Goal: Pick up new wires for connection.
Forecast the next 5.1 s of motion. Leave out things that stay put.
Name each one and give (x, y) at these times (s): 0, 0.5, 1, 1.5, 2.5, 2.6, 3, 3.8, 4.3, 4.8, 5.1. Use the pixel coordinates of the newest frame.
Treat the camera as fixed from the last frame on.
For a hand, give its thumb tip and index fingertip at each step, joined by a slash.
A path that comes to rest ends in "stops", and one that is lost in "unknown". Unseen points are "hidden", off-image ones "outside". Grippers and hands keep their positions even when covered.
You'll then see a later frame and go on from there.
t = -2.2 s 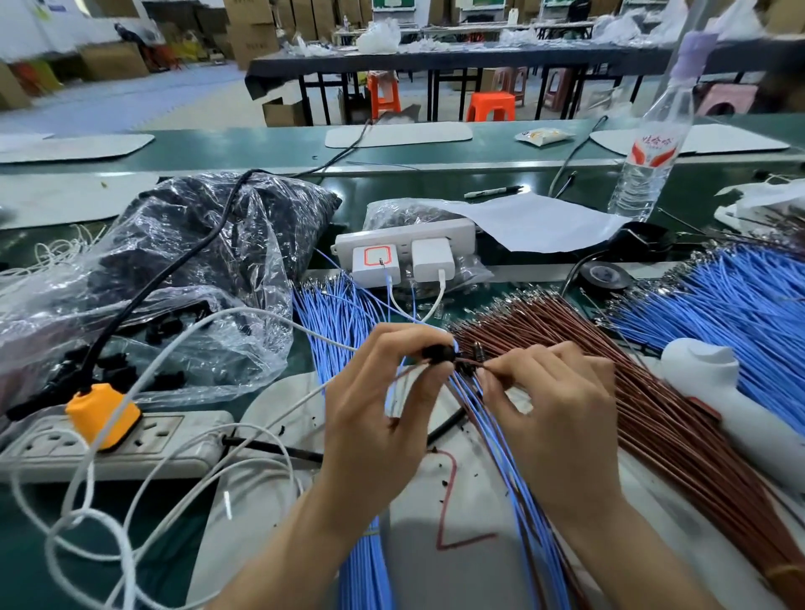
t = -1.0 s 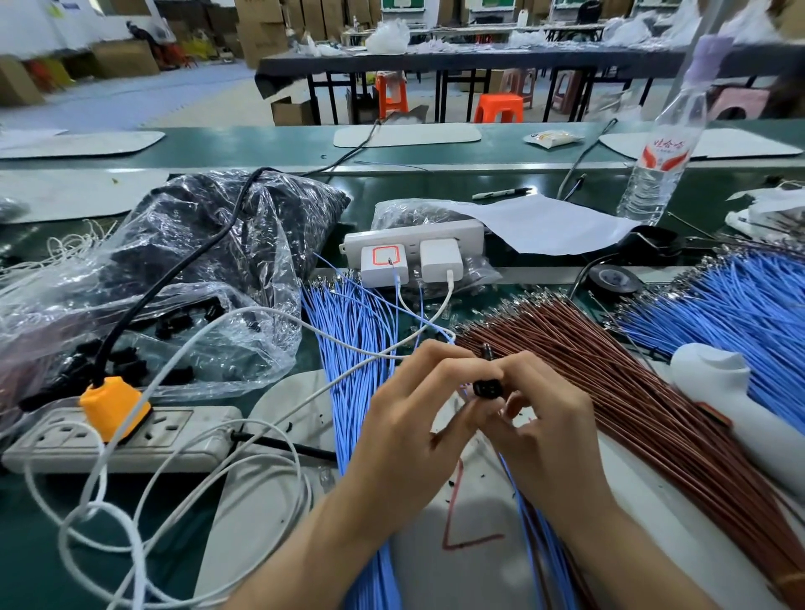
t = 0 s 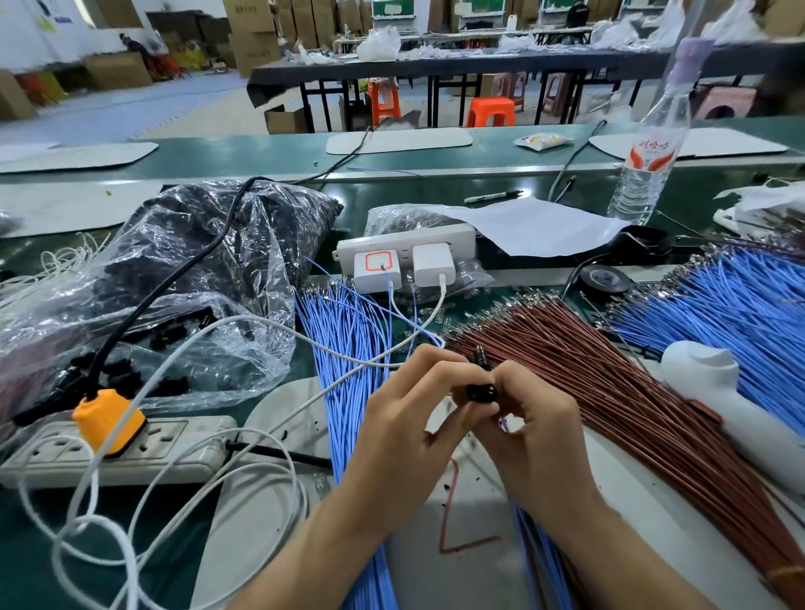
black connector with blue and brown wires: (481, 392) (484, 398) (477, 387) (463, 383) (415, 349) (411, 348) (438, 356) (451, 370) (463, 381) stops
small metal insert: hidden hidden hidden hidden hidden (459, 272) (452, 348) (470, 364) (480, 371) (477, 365) (486, 371)
left hand: (488, 391)/(486, 371) (493, 397)/(489, 374) (483, 392)/(484, 370) (470, 386)/(472, 365) (436, 348)/(430, 338) (434, 347)/(432, 333) (450, 368)/(451, 340) (459, 383)/(462, 356) (469, 390)/(476, 355) (468, 379)/(475, 352) (473, 381)/(480, 351)
right hand: (466, 393)/(476, 408) (480, 400)/(475, 407) (459, 393)/(462, 373) (446, 393)/(429, 399) (454, 300)/(454, 286) (461, 279)/(465, 266) (473, 354)/(469, 340) (475, 364)/(475, 352) (482, 367)/(473, 353) (488, 363)/(484, 351) (486, 357)/(490, 360)

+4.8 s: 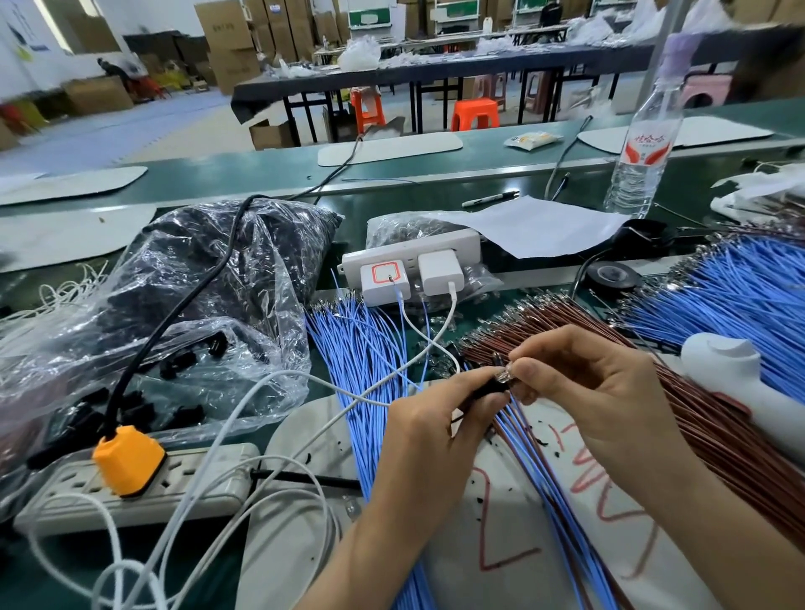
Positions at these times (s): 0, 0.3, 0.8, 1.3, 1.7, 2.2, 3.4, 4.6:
black connector with blue and brown wires: (487, 389) (493, 388) (487, 392) (490, 395) (493, 394) (494, 398) (492, 383) (517, 413)
left hand: (495, 389)/(498, 362) (502, 392)/(504, 360) (500, 394)/(497, 366) (500, 400)/(499, 373) (502, 401)/(500, 372) (517, 403)/(508, 378) (492, 395)/(501, 366) (516, 422)/(517, 418)
right hand: (516, 373)/(510, 361) (513, 367)/(517, 370) (511, 385)/(501, 379) (513, 389)/(504, 388) (516, 391)/(507, 389) (514, 391)/(505, 394) (515, 380)/(510, 377) (531, 410)/(529, 415)

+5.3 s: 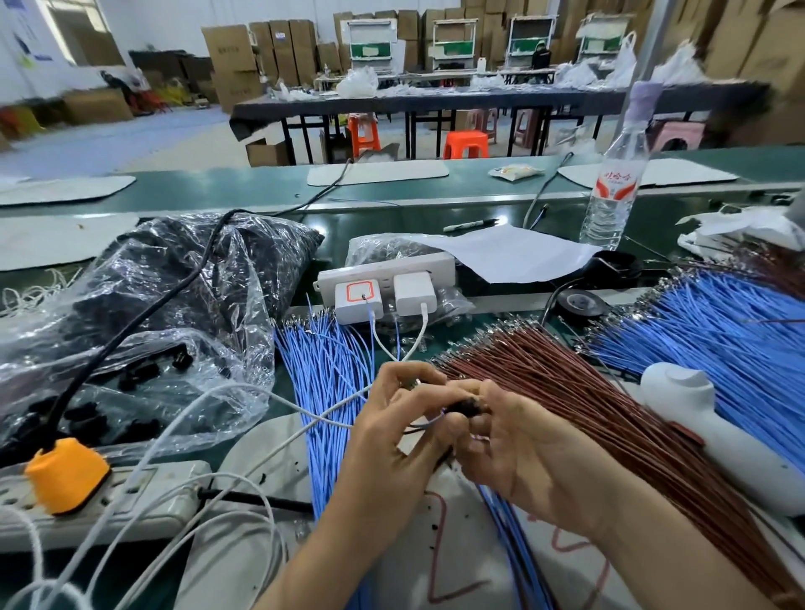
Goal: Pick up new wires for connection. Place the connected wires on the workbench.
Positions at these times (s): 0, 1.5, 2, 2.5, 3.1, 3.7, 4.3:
black connector with blue and brown wires: (465, 407) (723, 320) (512, 383) hidden hidden hidden hidden
single blue wire: hidden hidden hidden hidden (571, 371) (559, 368) (518, 318)
left hand: (463, 409)/(478, 395) (442, 391)/(461, 368) outside/(543, 564) (386, 415)/(383, 418) (261, 396)/(258, 405) (152, 409)/(164, 404) (299, 429)/(252, 448)
right hand: (481, 394)/(440, 399) (736, 292)/(693, 289) (505, 357)/(511, 343) (472, 395)/(465, 395) (602, 329)/(538, 347) (447, 428)/(437, 422) (449, 422)/(452, 435)

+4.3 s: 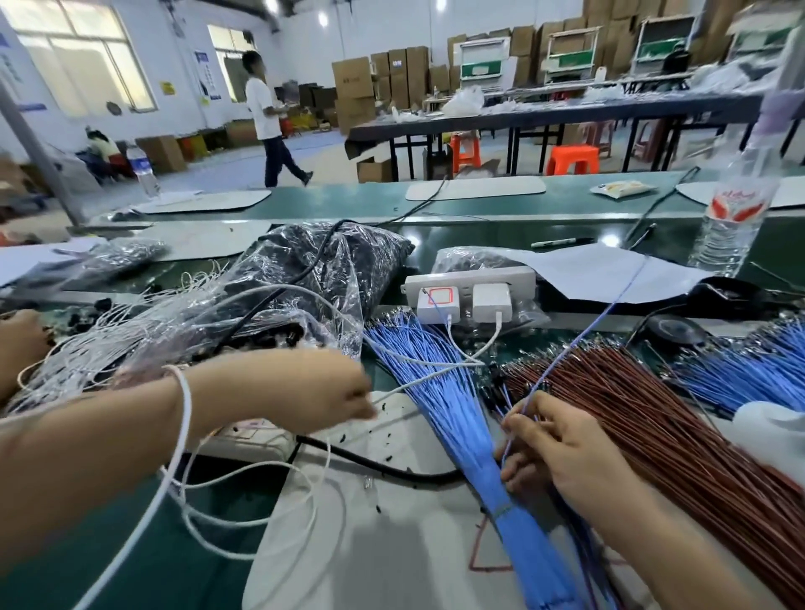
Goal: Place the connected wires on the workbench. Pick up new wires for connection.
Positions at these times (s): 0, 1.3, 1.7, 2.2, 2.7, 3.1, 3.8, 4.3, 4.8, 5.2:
single blue wire: (586, 331) (664, 381) (666, 384) (659, 425) (670, 436) (688, 461) (681, 407) (686, 393) (690, 396) (699, 399)
black connector housing: hidden (501, 381) (513, 384) (515, 387) (519, 388) (532, 397) (529, 394) (522, 388) (525, 390) (519, 387)
left hand: (375, 400)/(338, 407) (513, 388)/(521, 375) (508, 390)/(519, 377) (511, 394)/(518, 379) (513, 394)/(524, 376) (518, 401)/(539, 379) (523, 402)/(531, 382) (526, 398)/(534, 371) (526, 398)/(523, 381) (520, 398)/(525, 374)
right hand: (507, 419)/(508, 431) (573, 372)/(580, 358) (571, 364)/(585, 356) (561, 372)/(554, 358) (556, 376)/(560, 366) (554, 371)/(554, 374) (573, 363)/(579, 378) (564, 367)/(555, 386) (563, 369)/(561, 393) (562, 373)/(562, 410)

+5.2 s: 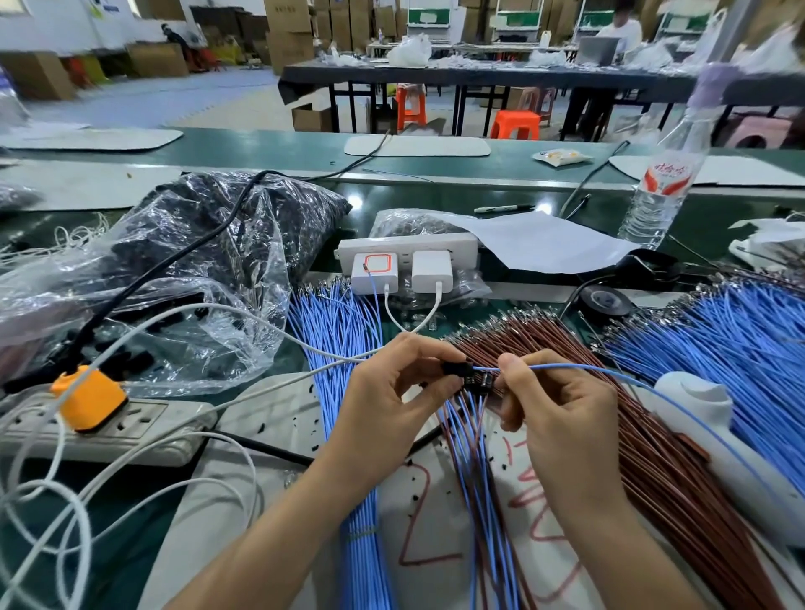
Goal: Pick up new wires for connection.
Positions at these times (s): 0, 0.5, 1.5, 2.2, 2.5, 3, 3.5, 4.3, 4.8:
single blue wire: (635, 381) (645, 414) (605, 373) (479, 320) (374, 351) (301, 339) (292, 341) (295, 356) (300, 357)
black connector housing: (458, 369) (460, 375) (468, 372) (630, 343) (502, 375) (492, 375) (480, 387) (478, 398) (482, 401)
left hand: (459, 380)/(465, 355) (463, 386)/(465, 338) (458, 382)/(462, 379) (356, 356)/(356, 306) (481, 394)/(491, 323) (469, 382)/(479, 369) (463, 380)/(465, 384) (462, 396)/(461, 399) (461, 399)/(459, 405)
right hand: (502, 353)/(501, 393) (495, 355)/(489, 411) (476, 363)/(463, 360) (648, 326)/(641, 336) (484, 364)/(481, 354) (472, 372)/(485, 367) (458, 382)/(474, 380) (450, 388)/(480, 400) (458, 389)/(481, 400)

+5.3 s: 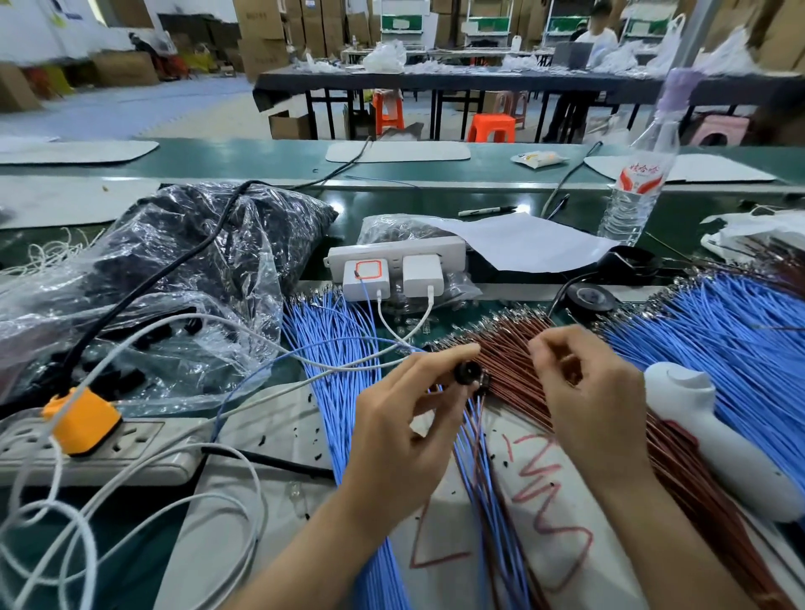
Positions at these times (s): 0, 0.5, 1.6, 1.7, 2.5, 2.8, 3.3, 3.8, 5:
single blue wire: (299, 348) (287, 347) (240, 361) (241, 355) (282, 343) (278, 341) (273, 335) (275, 355) (275, 376)
black connector housing: (468, 371) (455, 362) (327, 313) (357, 318) (444, 374) (442, 373) (445, 381) (435, 363) (389, 339)
single brown wire: hidden hidden (394, 322) (431, 325) (599, 315) (617, 320) (620, 345) (470, 451) (409, 450)
left hand: (460, 379)/(477, 339) (461, 368)/(468, 341) (337, 318)/(341, 308) (368, 324)/(368, 311) (451, 382)/(452, 363) (449, 379)/(447, 363) (457, 388)/(453, 373) (455, 377)/(439, 363) (388, 340)/(402, 320)
right hand: (527, 338)/(528, 346) (516, 383)/(520, 387) (513, 368)/(512, 346) (538, 346)/(533, 336) (558, 331)/(524, 351) (560, 329)/(529, 354) (485, 356)/(469, 372) (437, 397)/(434, 378) (413, 558)/(417, 571)

